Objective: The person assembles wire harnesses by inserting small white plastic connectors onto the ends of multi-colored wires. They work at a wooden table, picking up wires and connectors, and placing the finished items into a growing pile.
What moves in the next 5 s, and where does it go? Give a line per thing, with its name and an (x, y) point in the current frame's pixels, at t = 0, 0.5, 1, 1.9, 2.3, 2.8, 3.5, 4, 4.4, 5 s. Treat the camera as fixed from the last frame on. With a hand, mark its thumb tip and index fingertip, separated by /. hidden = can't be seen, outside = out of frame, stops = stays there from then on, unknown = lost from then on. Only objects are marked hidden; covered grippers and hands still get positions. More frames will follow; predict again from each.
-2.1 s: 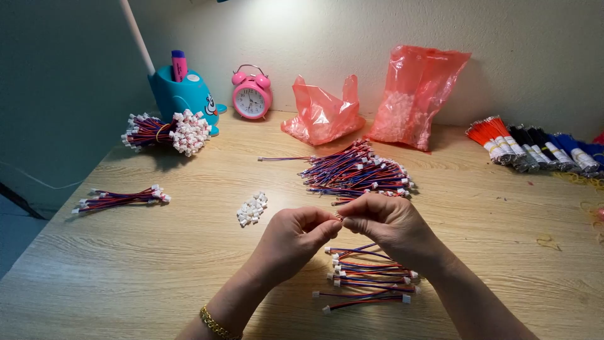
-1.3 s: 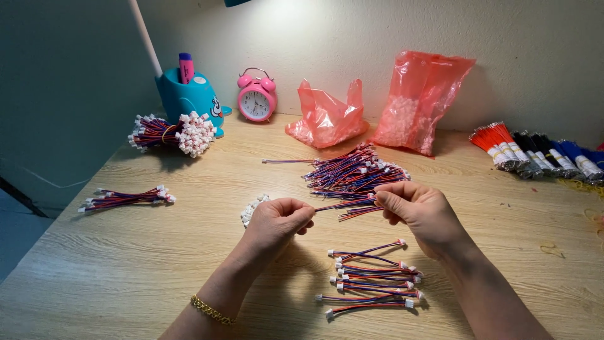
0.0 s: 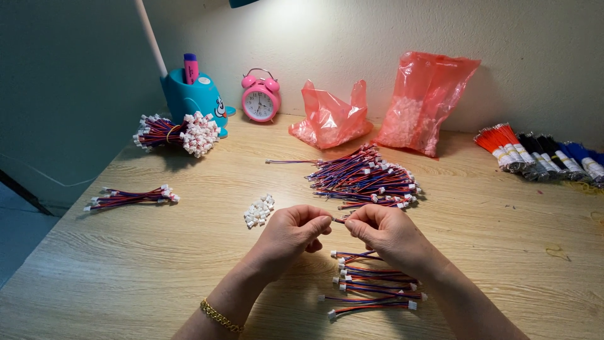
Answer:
left hand: (331, 218)/(332, 219) (333, 217)/(333, 220) (331, 217)/(332, 223) (330, 215)/(329, 223) (331, 216)/(332, 224) (331, 218)/(330, 226) (334, 217)/(333, 225) (338, 218)/(338, 225) (332, 217)/(337, 218) (336, 227)/(347, 206)

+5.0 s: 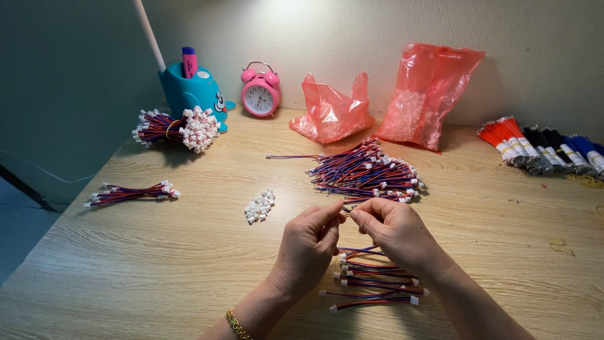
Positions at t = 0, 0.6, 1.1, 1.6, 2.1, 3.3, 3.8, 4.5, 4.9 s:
red and blue wire set: (348, 211) (350, 212) (348, 214) (347, 215) (345, 218) (349, 215) (343, 222) stops
left hand: (337, 222)/(348, 201) (305, 195)/(308, 177) (262, 219)/(261, 217) (283, 214)/(280, 211) (335, 218)/(333, 212) (324, 209)/(328, 201) (329, 211)/(335, 210) (333, 214)/(340, 214) (337, 218)/(341, 218)
right hand: (355, 214)/(354, 223) (360, 216)/(354, 219) (353, 217)/(356, 229) (355, 220)/(351, 225) (353, 220)/(349, 227) (353, 217)/(355, 230) (348, 221)/(350, 234) (351, 222)/(353, 236) (350, 224)/(351, 239)

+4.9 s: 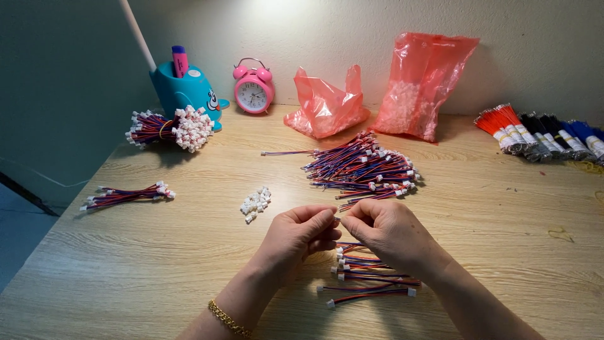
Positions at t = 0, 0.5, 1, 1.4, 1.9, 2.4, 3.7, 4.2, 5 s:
red and blue wire set: (340, 219) (338, 217) (339, 218) (356, 219) (356, 249) stops
small white plastic connector: (336, 218) (332, 214) (336, 217) (331, 213) hidden hidden (322, 242) stops
red and blue wire set: hidden hidden hidden hidden (373, 200) (363, 201) (338, 213) (350, 211) (336, 219)
left hand: (332, 213)/(337, 213) (327, 209)/(332, 208) (332, 213)/(334, 220) (327, 207)/(330, 213) (345, 233)/(345, 222) (339, 233)/(345, 227) (343, 217)/(342, 228) (323, 216)/(326, 220) (325, 206)/(333, 214)
right hand: (345, 218)/(347, 234) (343, 217)/(344, 229) (340, 217)/(343, 229) (355, 202)/(353, 211) (411, 187)/(401, 186) (368, 187)/(372, 185) (343, 217)/(341, 217) (374, 203)/(376, 214) (344, 218)/(343, 228)

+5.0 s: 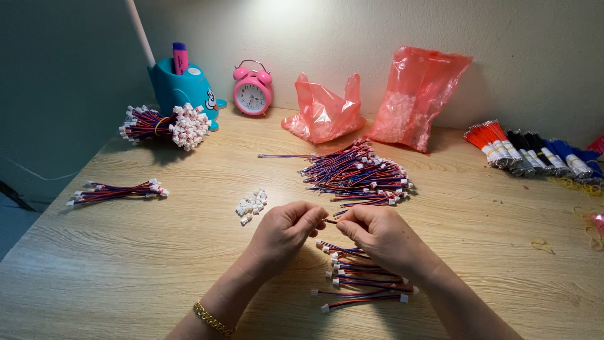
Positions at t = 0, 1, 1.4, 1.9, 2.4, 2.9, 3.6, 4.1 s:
red and blue wire set: (334, 222) (336, 214) (334, 213) (334, 214) (338, 221) (336, 217) (339, 213) (341, 211)
left hand: (321, 209)/(329, 217) (323, 212)/(322, 215) (321, 207)/(324, 212) (325, 214)/(324, 221) (330, 218)/(329, 224) (328, 215)/(329, 221) (323, 212)/(328, 206) (330, 218)/(337, 207)
right hand: (339, 221)/(338, 231) (337, 217)/(332, 213) (340, 216)/(336, 217) (340, 217)/(337, 219) (341, 224)/(339, 231) (340, 221)/(336, 228) (342, 215)/(340, 221) (345, 213)/(343, 222)

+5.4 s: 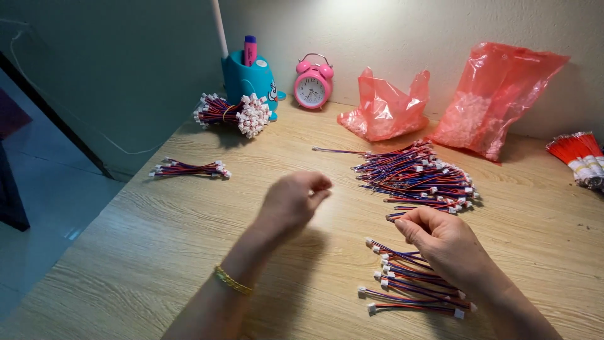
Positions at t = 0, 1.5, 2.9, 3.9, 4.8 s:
red and blue wire set: (394, 219) (387, 225) (375, 198) stops
small white plastic connector: hidden (379, 222) (368, 196) (375, 199) (370, 199)
left hand: (330, 192)/(329, 188) (377, 214)/(382, 216) (365, 188)/(371, 193) (375, 198)/(374, 201) (370, 199)/(374, 205)
right hand: (399, 223)/(401, 235) (394, 226)/(397, 241) (385, 200)/(384, 208) (386, 201)/(385, 207) (385, 200)/(379, 203)

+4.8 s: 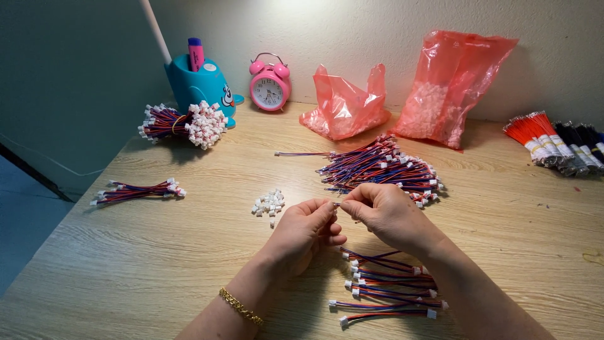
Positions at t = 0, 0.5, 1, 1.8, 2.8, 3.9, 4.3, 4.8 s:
left hand: (334, 204)/(339, 210) (333, 199)/(337, 205) (322, 195)/(328, 196) (326, 197)/(333, 197) (331, 200)/(335, 200) (329, 196)/(334, 201) stops

